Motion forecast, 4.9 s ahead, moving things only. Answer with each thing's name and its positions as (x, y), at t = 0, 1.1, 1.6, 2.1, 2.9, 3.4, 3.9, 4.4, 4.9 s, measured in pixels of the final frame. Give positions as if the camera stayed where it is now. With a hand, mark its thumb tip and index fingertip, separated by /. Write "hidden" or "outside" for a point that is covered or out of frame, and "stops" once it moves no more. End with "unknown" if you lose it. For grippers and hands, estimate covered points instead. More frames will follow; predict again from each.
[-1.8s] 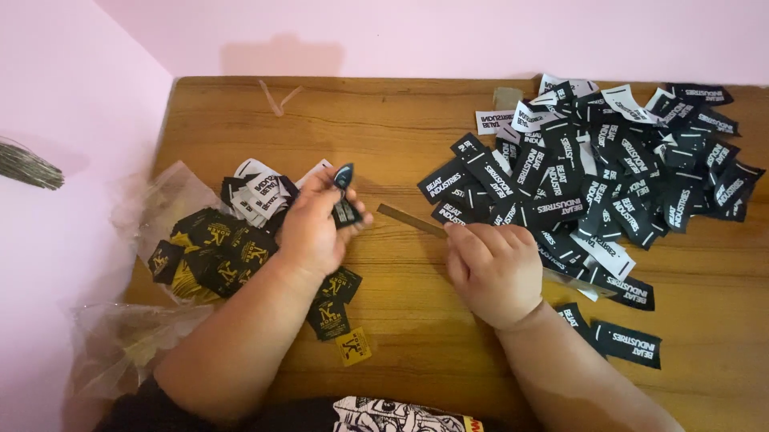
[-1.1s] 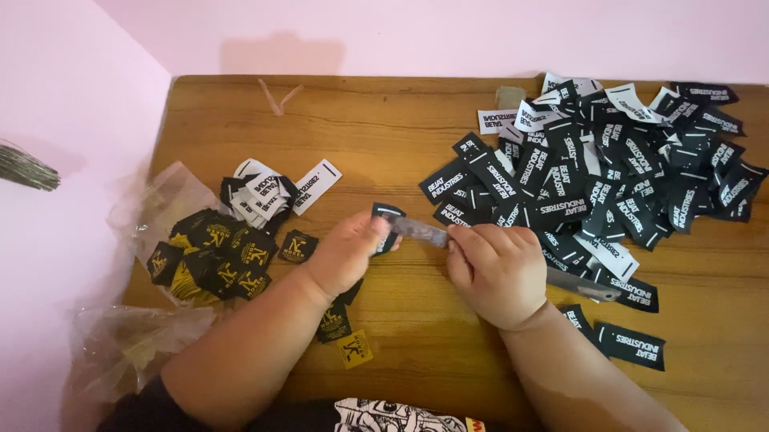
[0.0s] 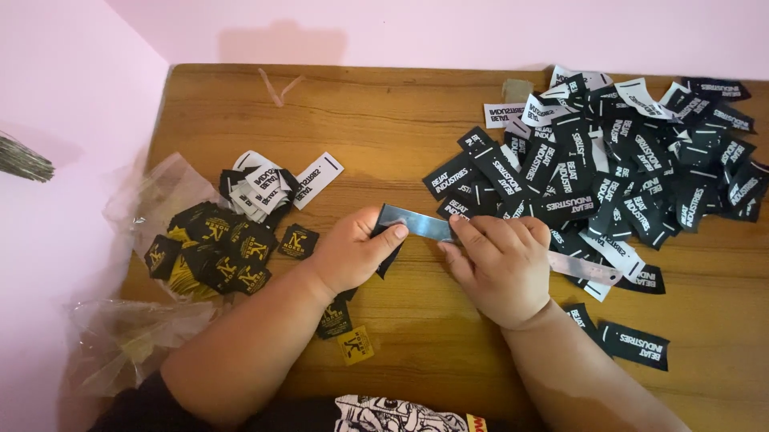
steel ruler: (500, 245) (499, 249) (498, 249) (497, 248) (499, 250) (499, 247) (508, 245) (535, 241) (520, 278)
black fabric label with white lettering: (389, 238) (387, 239) (388, 240) (387, 241) (389, 242) (387, 233) (396, 237) (392, 231) (417, 258)
left hand: (400, 221)/(399, 240) (405, 240)/(411, 223) (407, 242)/(412, 223) (407, 241)/(413, 220) (407, 242)/(413, 223) (405, 236)/(409, 215) (400, 224)/(403, 218) (383, 219)/(382, 213) (413, 246)/(398, 234)
right hand: (445, 242)/(456, 220) (442, 245)/(453, 221) (444, 245)/(454, 220) (444, 244)/(454, 219) (445, 247)/(453, 222) (444, 247)/(452, 224) (452, 235)/(457, 217) (443, 269)/(461, 253) (462, 268)/(442, 220)

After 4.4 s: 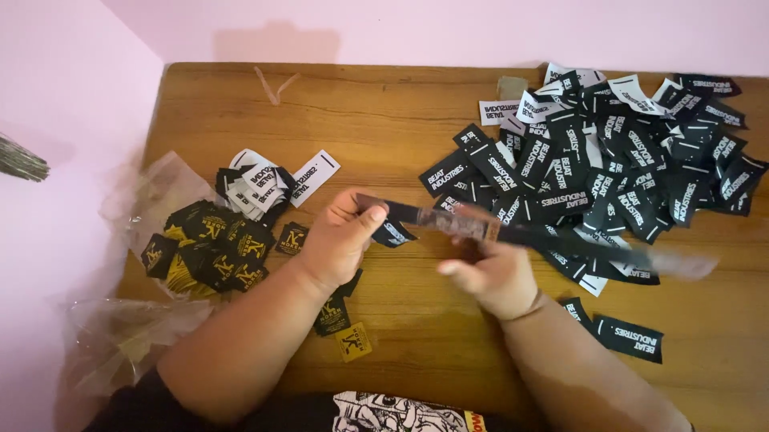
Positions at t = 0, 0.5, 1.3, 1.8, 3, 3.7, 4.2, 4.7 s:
steel ruler: (529, 236) (514, 273) (532, 265) (553, 258) (550, 249) stops
black fabric label with white lettering: (388, 228) (413, 254) (413, 256) (423, 250) (425, 238) stops
left hand: (379, 216)/(377, 210) (408, 243)/(393, 230) (401, 241)/(395, 231) (408, 242)/(405, 226) (401, 230)/(389, 207) (401, 231)/(386, 210) (401, 226)/(382, 211) (397, 222)/(376, 220)
right hand: (439, 265)/(456, 249) (457, 263)/(437, 217) (428, 263)/(437, 249) (446, 244)/(448, 229) (455, 243)/(454, 246) (456, 240)/(457, 227) (455, 236)/(458, 223) (459, 234)/(461, 222)

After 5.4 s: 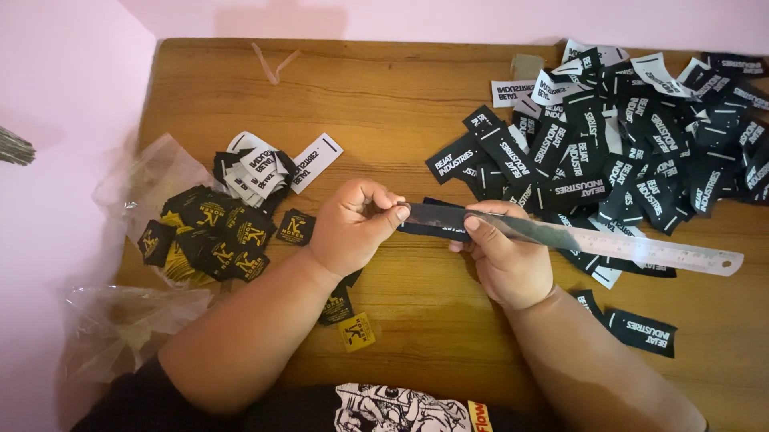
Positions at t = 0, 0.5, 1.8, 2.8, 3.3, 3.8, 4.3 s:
steel ruler: (567, 239) (570, 240) (576, 235) (587, 213) (588, 227) (596, 252) (595, 264)
black fabric label with white lettering: (433, 223) (433, 224) (434, 230) (428, 266) (421, 256) (413, 250) (427, 250)
left hand: (403, 210)/(383, 208) (403, 210)/(384, 208) (403, 225)/(406, 211) (422, 252)/(432, 221) (425, 248)/(434, 235) (420, 245)/(412, 235) (429, 244)/(428, 240)
right hand: (468, 219)/(471, 208) (469, 220)/(473, 208) (459, 225)/(462, 207) (454, 257)/(445, 224) (460, 244)/(463, 214) (450, 255)/(451, 205) (450, 241)/(446, 224)

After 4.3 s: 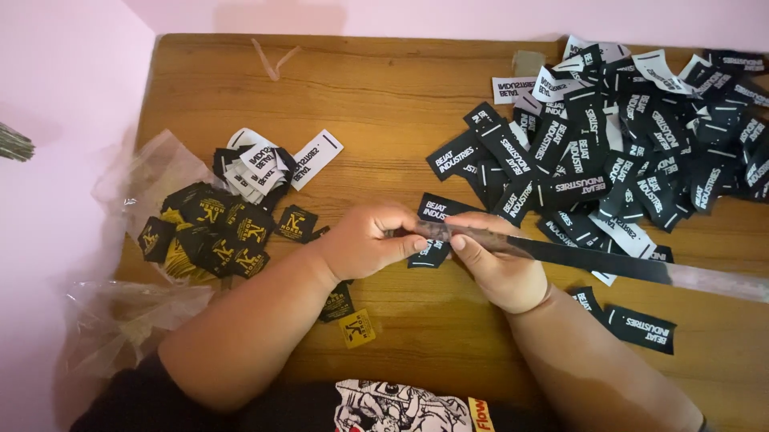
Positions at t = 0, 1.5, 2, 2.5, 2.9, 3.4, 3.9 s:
steel ruler: (595, 262) (614, 305) (622, 272) (595, 263) (591, 260) (579, 271) (584, 269)
black fabric label with white lettering: (427, 247) (529, 131) stops
black fabric label with white lettering: hidden hidden hidden (312, 147) (320, 157) (407, 227) (421, 252)
small bunch of black and white labels: (254, 167) (248, 166) (257, 164) (295, 169) (314, 167) (308, 166) (308, 166)
left hand: (429, 242)/(428, 237) (346, 177)/(321, 146) (340, 167)/(335, 168) (292, 142)/(297, 134) (296, 146)/(312, 144) (408, 215)/(423, 212) (424, 236)/(445, 230)
right hand: (450, 238)/(446, 222) (525, 243)/(484, 221) (511, 218)/(467, 213) (449, 248)/(454, 251) (451, 245)/(458, 253) (458, 245)/(465, 260) (456, 235)/(452, 238)

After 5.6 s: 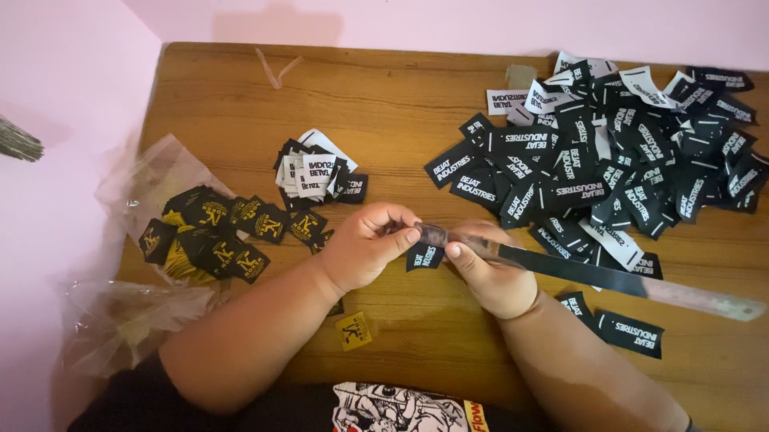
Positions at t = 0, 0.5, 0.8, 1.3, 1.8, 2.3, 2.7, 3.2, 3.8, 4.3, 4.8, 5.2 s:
steel ruler: (586, 274) (590, 271) (592, 269) (590, 273) (590, 276) (581, 253) (594, 267) (567, 255) (574, 247) (561, 246) stops
black fabric label with white lettering: (427, 246) (427, 250) (429, 249) (428, 250) (427, 249) (430, 259) (430, 259) (437, 231) (432, 235) (437, 227) stops
left hand: (415, 236)/(414, 226) (415, 235)/(420, 221) (414, 237)/(420, 223) (416, 236)/(421, 226) (417, 238)/(418, 228) (417, 250)/(428, 238) (420, 244)/(427, 239) (415, 239)/(402, 226) (415, 235)/(413, 212) (412, 226)/(405, 205) (404, 221)/(397, 204) (404, 221)/(397, 204)
right hand: (454, 241)/(454, 239) (448, 240)/(448, 238) (444, 241)/(446, 238) (443, 244)/(445, 238) (441, 250)/(443, 239) (435, 254)/(439, 240) (425, 253)/(432, 233) (453, 243)/(458, 202) (449, 241)/(461, 211) (457, 227)/(446, 244) (460, 225)/(443, 228) (453, 223)/(443, 242)

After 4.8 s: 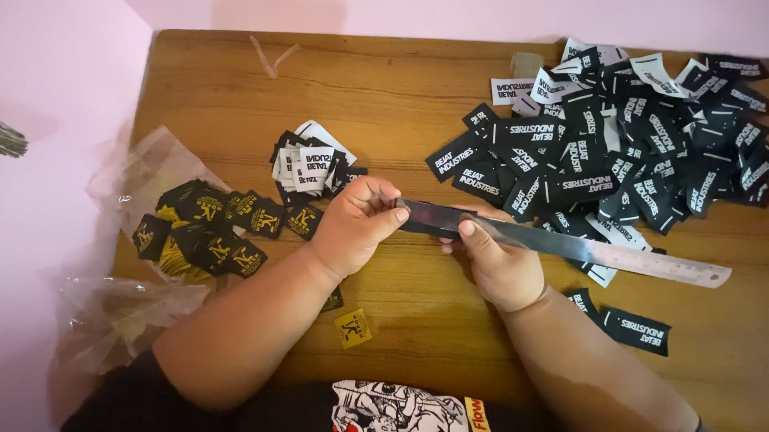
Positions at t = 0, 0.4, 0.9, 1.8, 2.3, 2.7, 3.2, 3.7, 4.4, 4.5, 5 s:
steel ruler: (564, 245) (563, 239) (565, 242) (564, 245) (564, 243) (565, 244) (566, 241) (592, 233) (591, 260) (579, 254) (578, 256)
black fabric label with white lettering: (434, 222) (433, 222) (433, 222) (434, 221) (433, 220) (433, 219) (436, 223) (435, 253) (430, 250) (430, 264) (432, 245)
left hand: (404, 215)/(397, 197) (404, 215)/(397, 197) (404, 213)/(392, 196) (402, 211)/(393, 198) (403, 210)/(394, 199) (403, 210)/(396, 199) (401, 212)/(398, 195) (425, 247)/(431, 219) (427, 250)/(415, 246) (428, 253)/(413, 249) (418, 241)/(420, 228)
right hand: (462, 219)/(444, 221) (455, 217)/(444, 236) (454, 226)/(452, 222) (466, 231)/(456, 229) (465, 229)/(461, 228) (463, 231)/(462, 226) (464, 233)/(465, 220) (454, 246)/(449, 215) (433, 269)/(439, 217) (432, 257)/(438, 252) (449, 241)/(444, 240)

